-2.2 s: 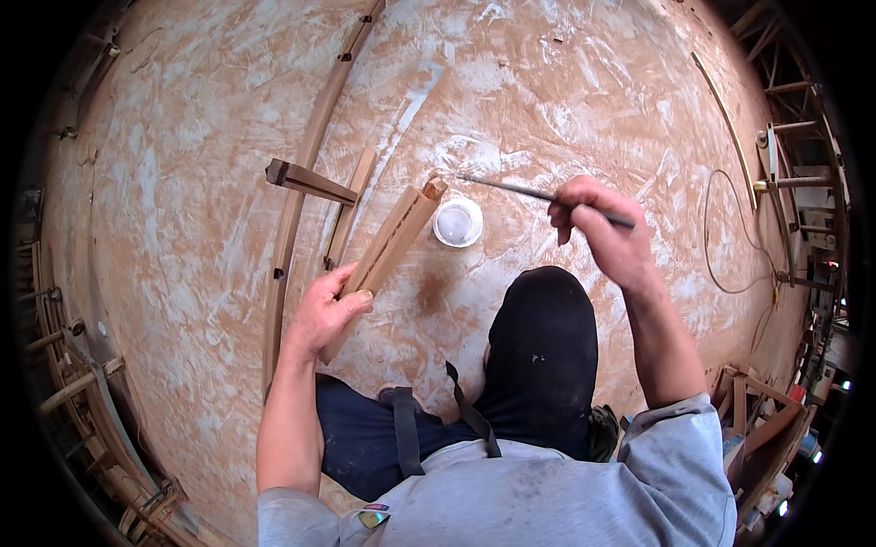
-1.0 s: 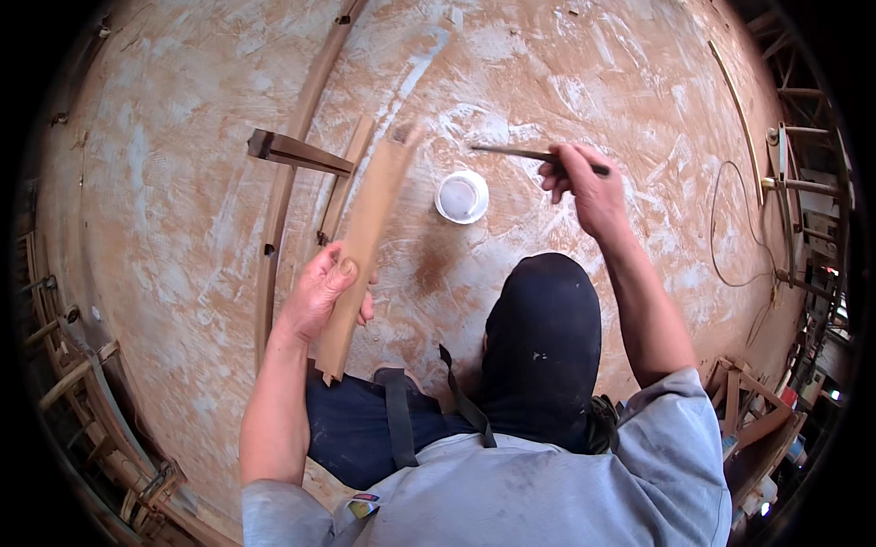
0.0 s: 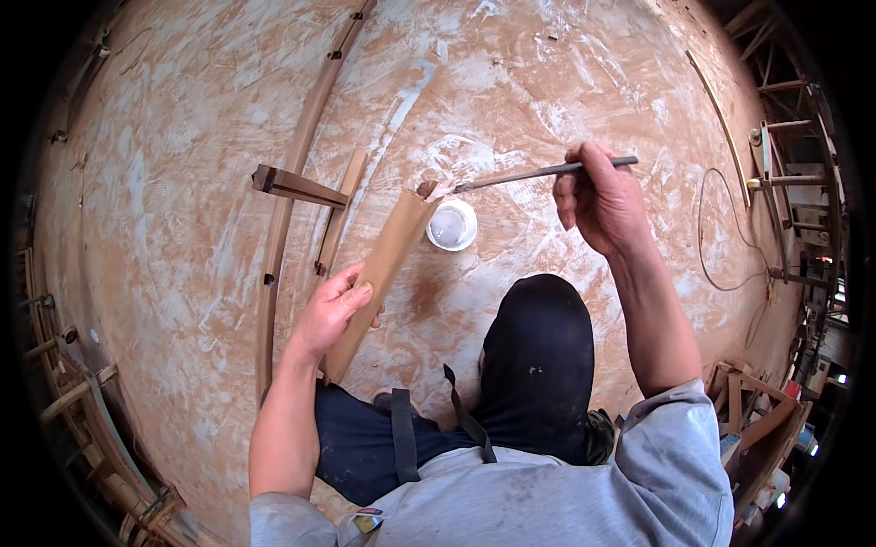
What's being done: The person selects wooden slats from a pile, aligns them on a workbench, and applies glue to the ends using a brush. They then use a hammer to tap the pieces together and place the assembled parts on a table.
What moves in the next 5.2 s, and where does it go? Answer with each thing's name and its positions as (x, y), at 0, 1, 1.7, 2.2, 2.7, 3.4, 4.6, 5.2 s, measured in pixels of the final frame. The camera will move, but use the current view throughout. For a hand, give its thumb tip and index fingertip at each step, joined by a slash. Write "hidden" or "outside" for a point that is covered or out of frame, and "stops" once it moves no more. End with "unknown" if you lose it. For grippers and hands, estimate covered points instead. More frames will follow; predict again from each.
short wooden slat with tenon ends: (381, 271) (380, 275) (371, 269) (377, 265) (384, 269) (379, 269) (264, 294) (296, 260)
thin dark-handled glue brush: (541, 172) (570, 147) (534, 191) (528, 213) (544, 188) (527, 182) (468, 234) (537, 228)
left hand: (368, 289)/(378, 268) (369, 296)/(378, 270) (363, 289)/(371, 265) (369, 282)/(377, 261) (376, 286)/(382, 261) (380, 286)/(371, 253) (224, 299)/(238, 282) (288, 265)/(281, 244)
right hand: (587, 141)/(572, 160) (619, 113)/(598, 135) (580, 189)/(560, 186) (566, 216)/(547, 213) (581, 183)/(563, 185) (542, 157)/(532, 183) (474, 232)/(470, 229) (576, 216)/(564, 220)

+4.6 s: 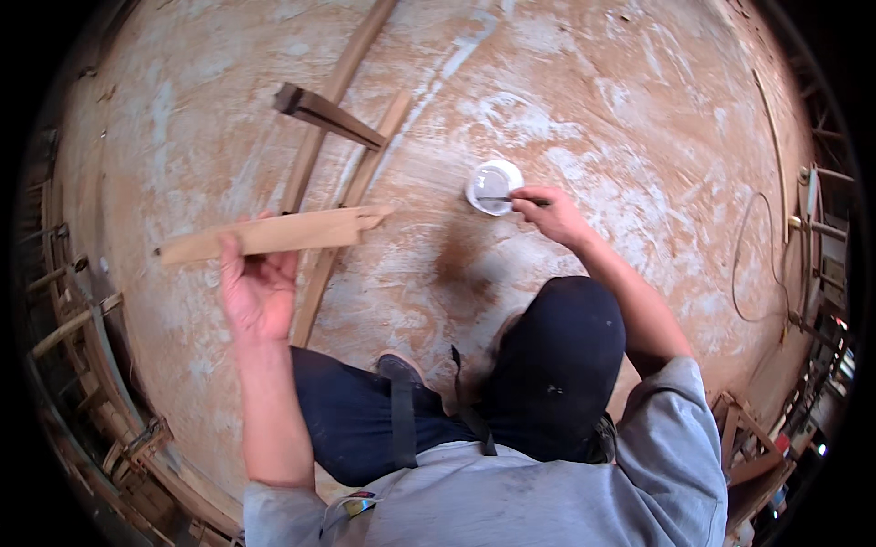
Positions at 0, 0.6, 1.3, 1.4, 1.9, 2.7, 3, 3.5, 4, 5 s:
short wooden slat with tenon ends: (274, 234) (313, 199) (310, 200) (306, 200) (310, 201) (301, 204) (296, 207) (292, 213) (292, 210) (297, 206)
thin dark-handled glue brush: (511, 200) (603, 205) (601, 195) (612, 187) (595, 170) (581, 159) (559, 155) (539, 155) (572, 143) (582, 181)
left hand: (228, 236)/(247, 219) (302, 203)/(299, 180) (291, 208)/(295, 181) (285, 207)/(291, 181) (272, 212)/(282, 181) (262, 217)/(275, 184) (265, 220)/(273, 186) (259, 224)/(269, 190) (253, 226)/(264, 190) (265, 228)/(266, 184)
right hand: (518, 198)/(513, 194) (649, 202)/(635, 204) (648, 188)/(630, 190) (674, 176)/(651, 184) (659, 147)/(637, 163) (651, 126)/(625, 145) (635, 111)/(609, 139) (616, 101)/(590, 132) (627, 112)/(605, 133) (637, 178)/(616, 173)

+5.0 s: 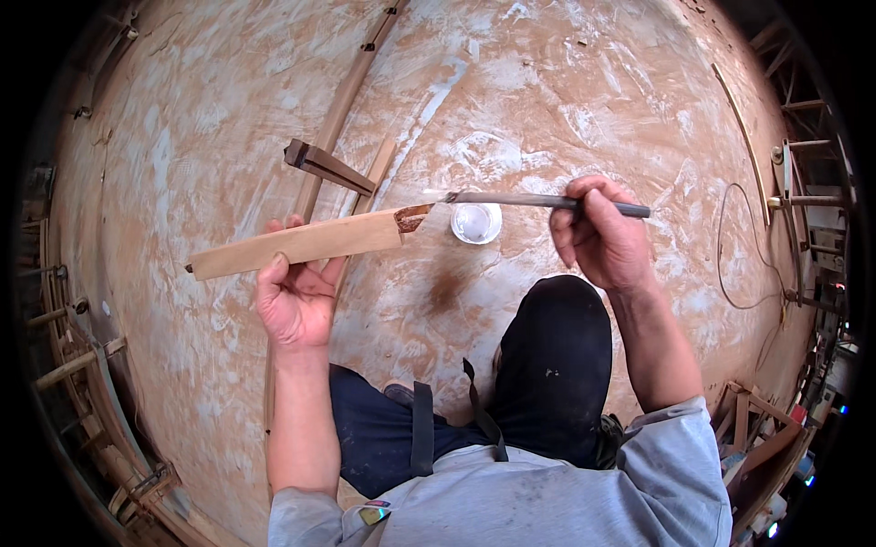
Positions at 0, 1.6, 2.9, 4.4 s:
short wooden slat with tenon ends: (308, 242) (298, 251) (290, 253) (289, 255)
thin dark-handled glue brush: (545, 201) (460, 256) (415, 272) (510, 184)
left hand: (281, 261)/(280, 223) (265, 245)/(286, 245) (255, 254)/(271, 254) (259, 255)/(272, 251)
right hand: (590, 192)/(572, 190) (487, 285)/(474, 269) (444, 309)/(423, 299) (523, 202)/(502, 196)

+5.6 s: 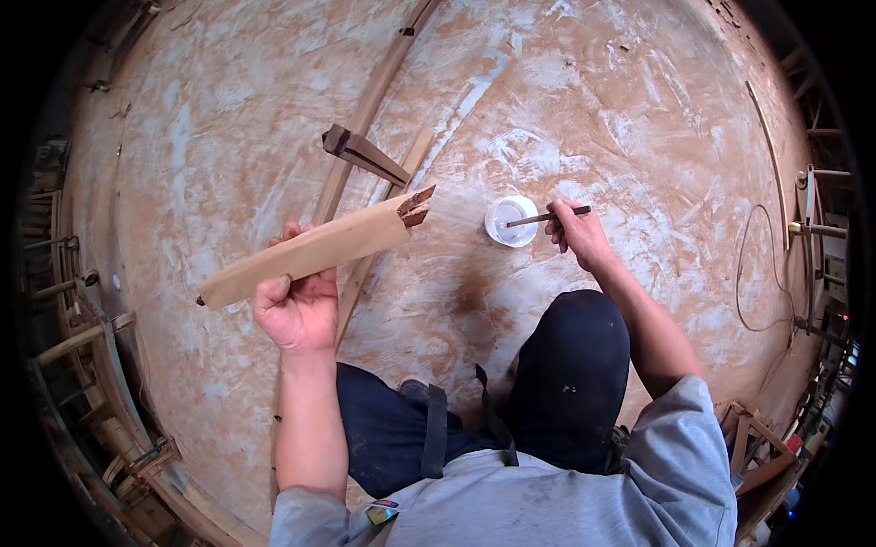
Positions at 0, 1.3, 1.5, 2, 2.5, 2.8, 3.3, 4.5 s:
short wooden slat with tenon ends: (315, 250) (321, 251) (319, 255) (312, 257) (318, 254) (329, 246) (331, 247) (265, 386)
thin dark-handled glue brush: (546, 217) (577, 243) (552, 260) (559, 216) (567, 213) (575, 225) (569, 226) (550, 222)
left hand: (280, 281)/(275, 240) (312, 287)/(287, 231) (314, 292)/(287, 234) (304, 293)/(279, 239) (310, 285)/(290, 232) (320, 280)/(302, 224) (321, 281)/(304, 225) (245, 409)/(239, 341)
right hand: (555, 202)/(547, 215) (607, 245)/(585, 245) (574, 276)/(562, 268) (570, 210)/(560, 217) (589, 202)/(575, 213) (626, 209)/(601, 216) (602, 221)/(581, 225) (654, 389)/(629, 393)

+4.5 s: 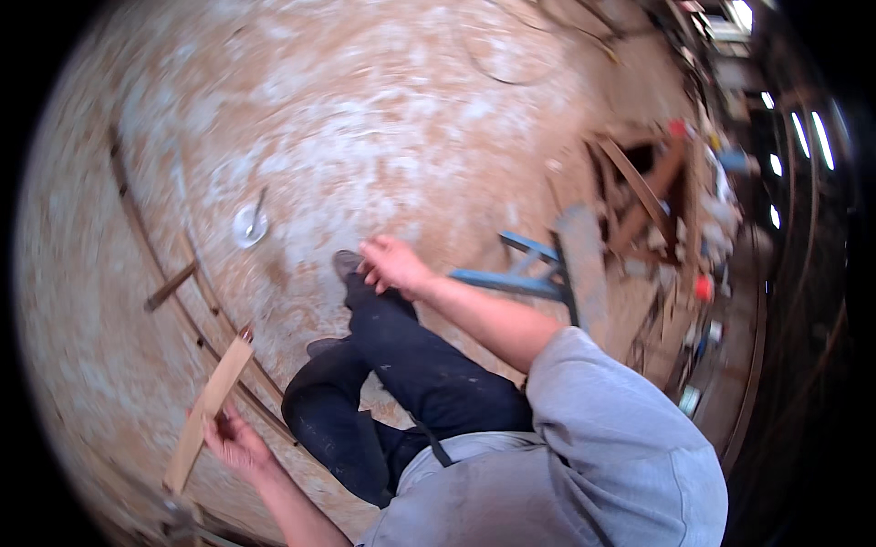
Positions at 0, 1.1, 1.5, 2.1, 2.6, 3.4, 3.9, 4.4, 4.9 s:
short wooden slat with tenon ends: (208, 408) outside outside outside outside outside (443, 542) (439, 537) (438, 536)
claw hammer with dark handle: hidden (584, 403) (588, 396) (606, 414) (543, 473) (506, 514) (481, 531) stops
left hand: (207, 418)/(192, 404) outside outside outside outside outside (443, 544)/(442, 542) (440, 538)/(437, 537) (438, 537)/(436, 537)
right hand: (362, 244)/(361, 256) (585, 402)/(594, 390) (587, 394)/(591, 386) (599, 413)/(602, 411) (541, 475)/(548, 471) (502, 514)/(508, 513) (477, 531)/(481, 529) stops

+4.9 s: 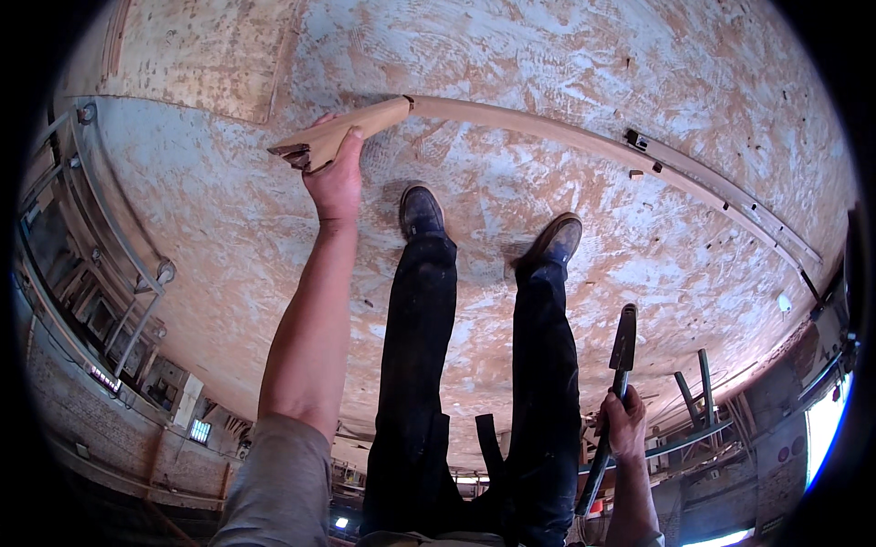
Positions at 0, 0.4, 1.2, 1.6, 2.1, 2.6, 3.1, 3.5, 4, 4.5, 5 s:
short wooden slat with tenon ends: (346, 130) (368, 130) (372, 127) (369, 128) (373, 126) (373, 125) (377, 131) (383, 123) (397, 138) stops
claw hammer with dark handle: (615, 402) (614, 372) (445, 244) (447, 249) (453, 239) (461, 239) (481, 297) (610, 391) (576, 480) (600, 482) (628, 449)
left hand: (356, 130)/(334, 114) (387, 130)/(363, 117) (394, 127)/(370, 116) (390, 128)/(368, 118) (395, 128)/(370, 118) (396, 128)/(371, 117) (392, 134)/(368, 121) (375, 140)/(350, 126) (352, 312)/(340, 271) (565, 370)/(525, 246) (719, 443)/(731, 413)
right hand: (609, 396)/(608, 403) (596, 384)/(607, 374) (437, 272)/(458, 240) (429, 274)/(461, 249) (432, 259)/(464, 234) (436, 262)/(470, 236) (465, 317)/(502, 295) (595, 398)/(608, 395) (581, 469)/(576, 467) (605, 479)/(595, 480) (630, 449)/(622, 449)

